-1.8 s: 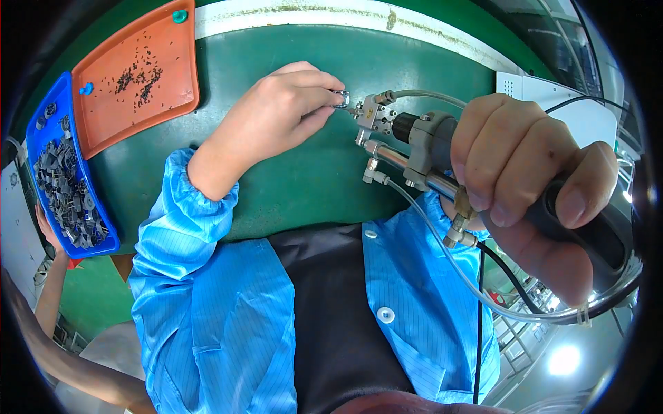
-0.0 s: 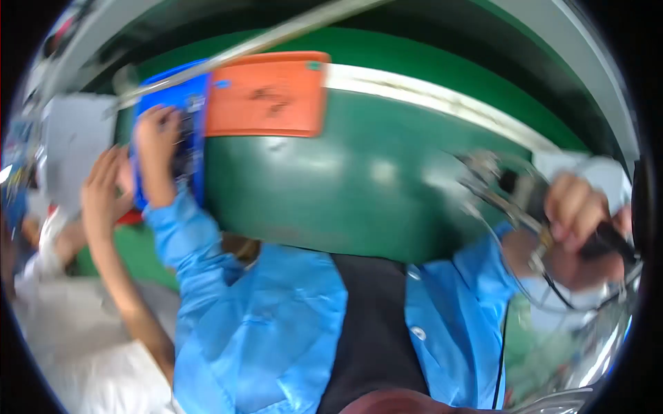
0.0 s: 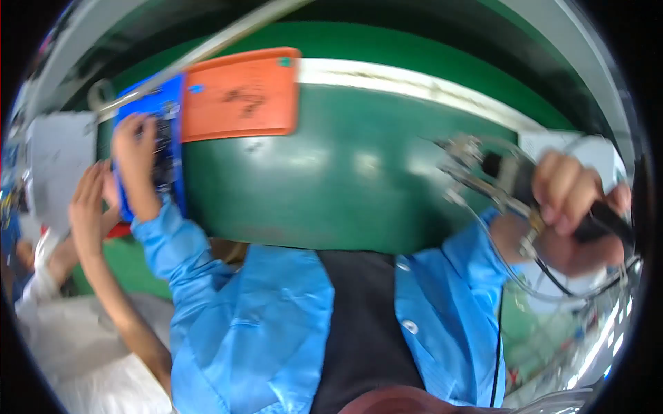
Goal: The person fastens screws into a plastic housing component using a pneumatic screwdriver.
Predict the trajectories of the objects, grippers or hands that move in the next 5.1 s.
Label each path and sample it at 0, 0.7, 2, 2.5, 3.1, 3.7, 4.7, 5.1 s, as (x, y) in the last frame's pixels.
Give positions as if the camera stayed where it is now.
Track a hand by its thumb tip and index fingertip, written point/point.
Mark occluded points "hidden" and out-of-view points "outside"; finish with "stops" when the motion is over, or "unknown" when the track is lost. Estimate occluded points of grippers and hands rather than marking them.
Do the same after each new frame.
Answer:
pneumatic screwdriver: (530, 184) (530, 191) (522, 189) (536, 191) (529, 203) (503, 192) (475, 178) (447, 160)
small grey plastic housing: hidden hidden hidden hidden (376, 136) (388, 153) (392, 155) (393, 155)
left hand: (153, 116)/(148, 113) (419, 162)/(429, 149) (188, 29)/(178, 24) (146, 55)/(142, 46) (374, 149)/(371, 134) (379, 169)/(385, 159) unknown
right hand: (604, 282)/(619, 189) (598, 298)/(616, 206) (565, 289)/(581, 207) (533, 278)/(559, 197) (554, 290)/(569, 212) (544, 292)/(550, 205) (536, 276)/(520, 196) (496, 203)/(484, 151)

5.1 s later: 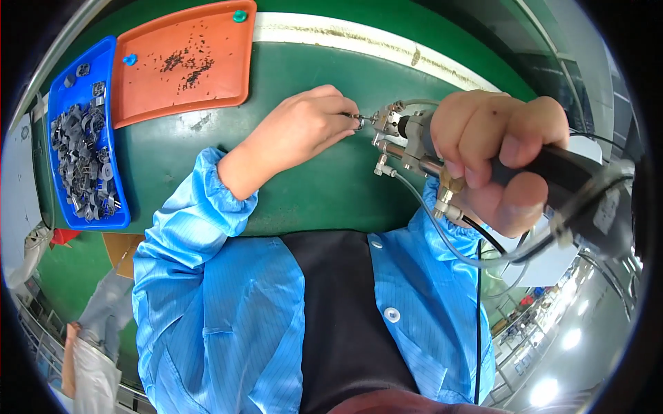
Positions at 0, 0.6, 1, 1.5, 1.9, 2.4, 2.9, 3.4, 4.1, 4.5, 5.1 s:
pneumatic screwdriver: (471, 150) (519, 201) (487, 185) (469, 174) (465, 177) (533, 227) (536, 192) (549, 185) (545, 185) (551, 185) (557, 184)
small grey plastic housing: (356, 121) (359, 121) (357, 121) (357, 122) (359, 122) (351, 118) (172, 79) hidden hidden hidden hidden
left hand: (349, 130)/(353, 122) (345, 131)/(351, 122) (343, 130)/(350, 122) (344, 129)/(348, 122) (345, 129)/(349, 121) (334, 127)/(342, 121) (178, 91)/(174, 79) (82, 113)/(78, 116) (338, 125)/(311, 130) (337, 122)/(304, 133) (340, 122)/(305, 130)
right hand: (540, 220)/(515, 142) (568, 307)/(582, 236) (553, 292)/(550, 217) (541, 283)/(533, 208) (519, 292)/(514, 214) (573, 341)/(615, 285) (582, 296)/(604, 224) (583, 252)/(585, 189) (582, 227)/(572, 176) (579, 205)/(568, 168) (574, 192)/(568, 171)

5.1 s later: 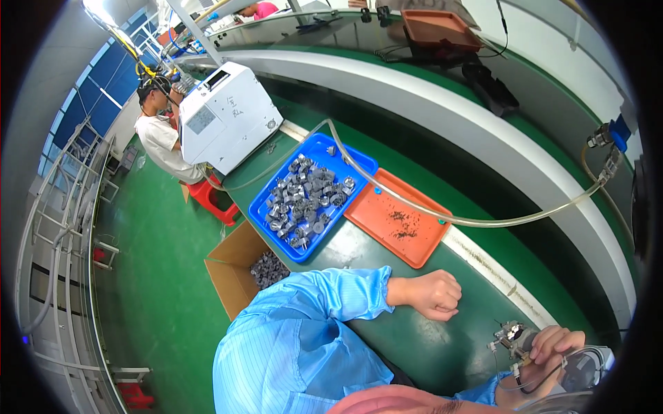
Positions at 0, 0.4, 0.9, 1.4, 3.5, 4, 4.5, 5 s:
small grey plastic housing: hidden hidden hidden hidden hidden hidden (371, 126) (463, 303)
left hand: (455, 309)/(436, 302) (455, 311)/(437, 303) (452, 311)/(433, 303) (331, 339)/(412, 311) (138, 297)/(184, 274) (360, 135)/(368, 116) (371, 131)/(373, 119) (457, 307)/(466, 300)
right hand: (557, 352)/(560, 347) (555, 352)/(561, 349) (556, 357)/(562, 349) (554, 367)/(566, 348) (556, 373)/(568, 353) (547, 371)/(561, 353) (543, 367)/(558, 351) (551, 390)/(568, 358)

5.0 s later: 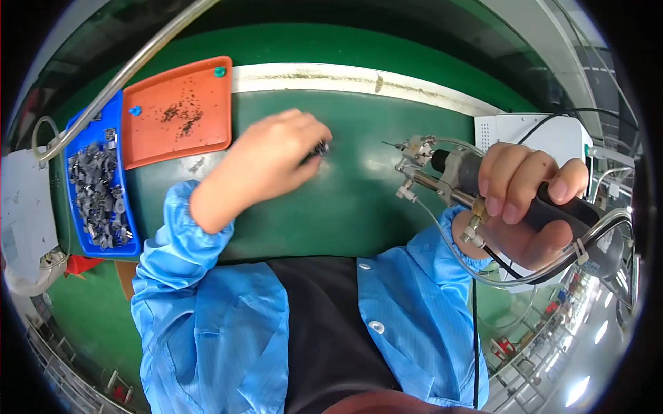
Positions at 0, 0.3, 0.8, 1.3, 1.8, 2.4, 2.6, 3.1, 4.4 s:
pneumatic screwdriver: (502, 188) (479, 194) (443, 180) (431, 177) (431, 180) (427, 179) (418, 176) (419, 169) (417, 186)
small grey plastic housing: (319, 149) (336, 161) (338, 160) (341, 159) (341, 159) (343, 159) (343, 159) (341, 158) hidden
left hand: (316, 158)/(320, 142) (332, 169)/(339, 152) (328, 170)/(333, 161) stops
right hand: (557, 262)/(562, 193) (536, 267)/(537, 195) (518, 273)/(500, 195) (511, 272)/(488, 192) (511, 277)/(489, 199) (505, 280)/(484, 198) (491, 289)/(461, 203) (515, 238)/(483, 168) (511, 275)/(480, 202)

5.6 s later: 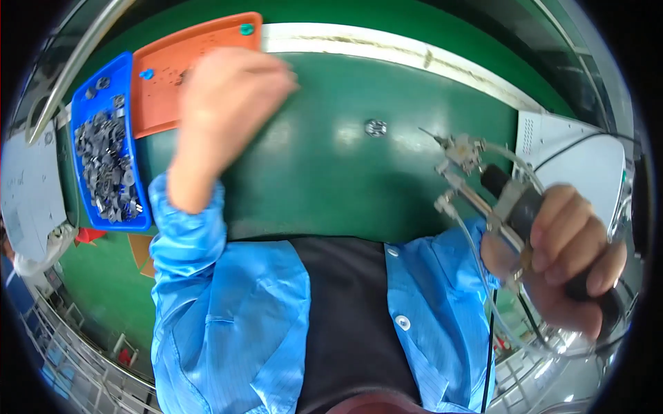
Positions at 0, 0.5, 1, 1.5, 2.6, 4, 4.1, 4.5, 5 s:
pneumatic screwdriver: (537, 217) (547, 201) (515, 198) (497, 183) (530, 230) (605, 233) (609, 234) (607, 229) (581, 217)
small grey plastic housing: hidden hidden hidden hidden hidden (120, 38) (119, 40) (124, 34) (372, 117)
left hand: (288, 92)/(291, 81) (352, 125)/(370, 111) (367, 136)/(380, 127) (370, 134)/(376, 128) (365, 135)/(374, 127) (120, 46)/(117, 36) (121, 46)/(119, 36) (123, 38)/(123, 34) (363, 128)/(362, 122)
right hand: (570, 358)/(595, 296) (595, 320)/(618, 227) (551, 330)/(583, 252) (541, 351)/(556, 253) (555, 357)/(625, 245) unknown

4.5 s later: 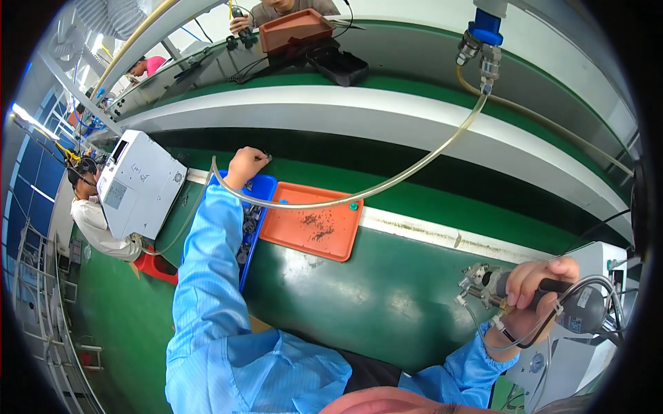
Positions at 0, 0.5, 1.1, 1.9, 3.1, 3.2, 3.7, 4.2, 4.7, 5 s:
pneumatic screwdriver: (534, 290) (505, 290) (478, 291) (502, 312) (493, 296) (496, 296) (493, 296) (474, 299) (463, 292) (463, 293)
small grey plastic housing: (267, 157) (413, 276) (419, 285) (413, 283) (416, 285) stops
left hand: (266, 160)/(266, 156) (406, 283)/(406, 279) (408, 293)/(416, 287) (370, 240)/(376, 235) (410, 293)/(417, 287) stops
right hand: (552, 306)/(556, 259) (541, 335)/(546, 261) (522, 333)/(507, 280) (543, 377)/(539, 328) (540, 332)/(519, 294) (542, 334)/(521, 289) (541, 338)/(522, 276) (512, 349)/(500, 296) (501, 338)/(480, 290) (500, 345)/(482, 292)

